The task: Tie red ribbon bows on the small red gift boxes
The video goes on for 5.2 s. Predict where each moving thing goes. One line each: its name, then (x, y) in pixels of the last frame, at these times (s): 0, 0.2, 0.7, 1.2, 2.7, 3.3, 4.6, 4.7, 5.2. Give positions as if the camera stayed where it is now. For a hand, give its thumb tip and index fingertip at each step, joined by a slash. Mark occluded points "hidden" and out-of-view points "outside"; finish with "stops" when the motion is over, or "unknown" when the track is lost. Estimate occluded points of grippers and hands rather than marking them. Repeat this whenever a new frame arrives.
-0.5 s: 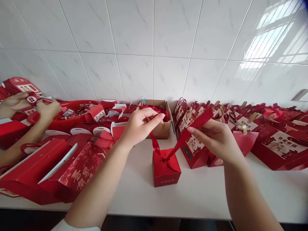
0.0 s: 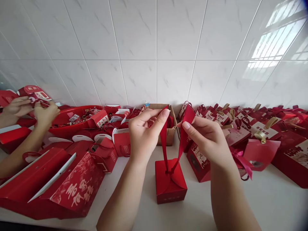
red satin ribbon: (172, 154) (174, 153) (174, 154) (182, 177) (177, 179) (177, 161) (177, 172) (177, 172) (181, 165)
small square red gift box: (170, 182) (170, 182) (170, 182) (172, 181) (171, 183) (176, 182) (181, 184) stops
left hand: (169, 112)/(170, 111) (173, 114)/(175, 114) (170, 112)/(174, 118) (168, 170)/(163, 167) (169, 167)/(155, 169) (173, 154)/(173, 151) (165, 174)/(157, 189) (166, 173)/(157, 186) (196, 152)/(197, 159)
right hand: (184, 126)/(181, 133) (186, 124)/(184, 132) (188, 125)/(184, 131) (191, 164)/(197, 179) (192, 191)/(196, 193) (183, 160)/(177, 153) (181, 165)/(179, 169) (179, 167)/(176, 167) (177, 173)/(182, 181)

